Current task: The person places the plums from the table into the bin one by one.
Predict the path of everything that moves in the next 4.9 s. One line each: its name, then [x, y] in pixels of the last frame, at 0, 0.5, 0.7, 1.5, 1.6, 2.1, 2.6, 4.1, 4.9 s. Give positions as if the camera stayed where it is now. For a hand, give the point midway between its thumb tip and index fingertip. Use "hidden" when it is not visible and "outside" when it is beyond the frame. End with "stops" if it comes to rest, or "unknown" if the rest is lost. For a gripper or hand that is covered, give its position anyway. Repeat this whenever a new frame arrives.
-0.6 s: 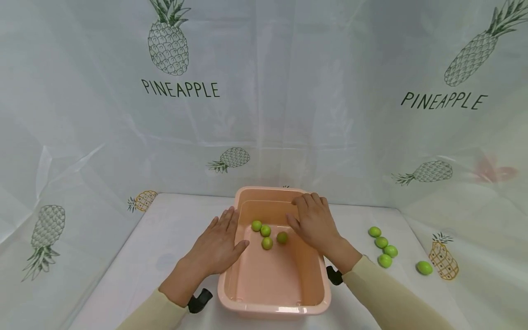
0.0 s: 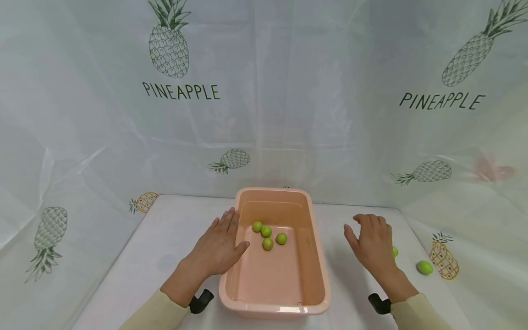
green plum: [425, 268] [425, 268] [425, 268] [424, 267] [424, 266] [417, 258] [396, 243] [305, 217] [264, 246]
right hand: [356, 226] [425, 253] [432, 269] [437, 276] [437, 276] [427, 267] [404, 252] [311, 222] [267, 249]

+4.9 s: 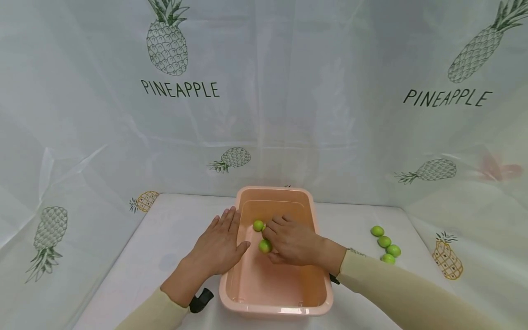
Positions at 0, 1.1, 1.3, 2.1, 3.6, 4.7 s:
right hand: [269, 248] [267, 245] [268, 244] [335, 219] [398, 264] [402, 266]

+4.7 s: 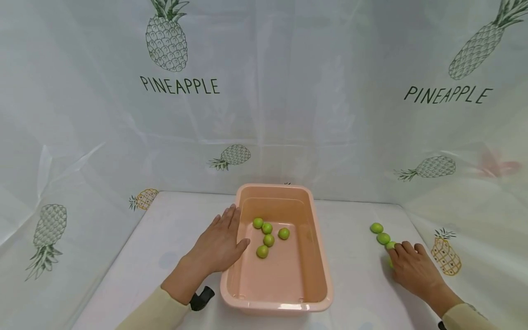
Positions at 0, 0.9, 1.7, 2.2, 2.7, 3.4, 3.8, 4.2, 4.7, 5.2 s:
green plum: [391, 261] [351, 230] [289, 223] [280, 231] [279, 232] [274, 248] stops
right hand: [401, 263] [360, 232] [293, 226] [283, 235] [285, 233] [287, 234] [288, 231] [291, 226] [330, 208] [394, 234]

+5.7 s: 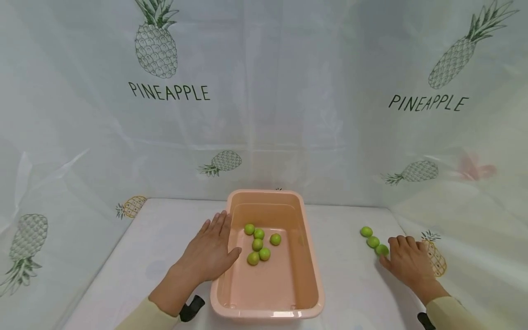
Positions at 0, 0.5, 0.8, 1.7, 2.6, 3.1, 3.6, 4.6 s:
green plum: [382, 250] [380, 250] [378, 250] [342, 240] [293, 214] [272, 232] [274, 237] [285, 244]
right hand: [394, 256] [390, 258] [388, 258] [351, 245] [298, 217] [276, 236] [279, 239] [289, 223]

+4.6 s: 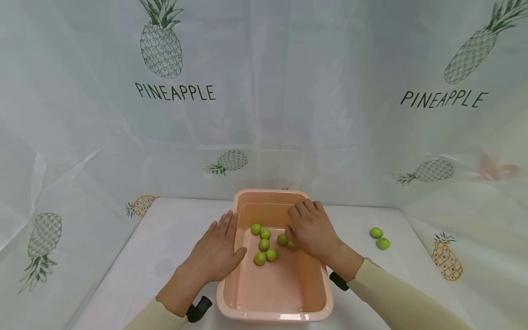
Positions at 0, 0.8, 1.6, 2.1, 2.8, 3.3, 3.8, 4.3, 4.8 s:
green plum: [383, 244] hidden [382, 244] [380, 244] [355, 226] [333, 211] [292, 220] [268, 243] [263, 255]
right hand: [296, 224] [382, 230] [392, 250] [389, 251] [363, 232] [341, 215] [297, 224] [271, 247] [265, 258]

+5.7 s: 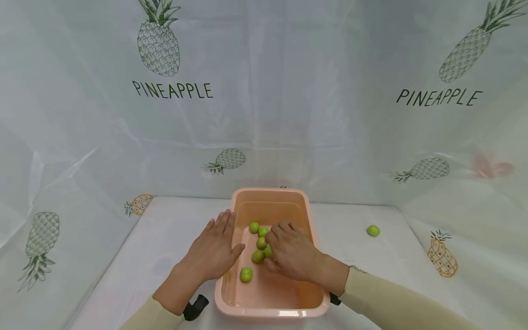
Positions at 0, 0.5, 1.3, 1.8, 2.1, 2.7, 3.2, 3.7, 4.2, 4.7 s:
green plum: [373, 231] [373, 231] [373, 231] [373, 231] [368, 229] [369, 228] [367, 227] [355, 222] [337, 212] [310, 208]
right hand: [268, 254] [288, 233] [368, 219] [380, 233] [380, 234] [380, 235] [375, 233] [363, 227] [348, 219] [319, 213]

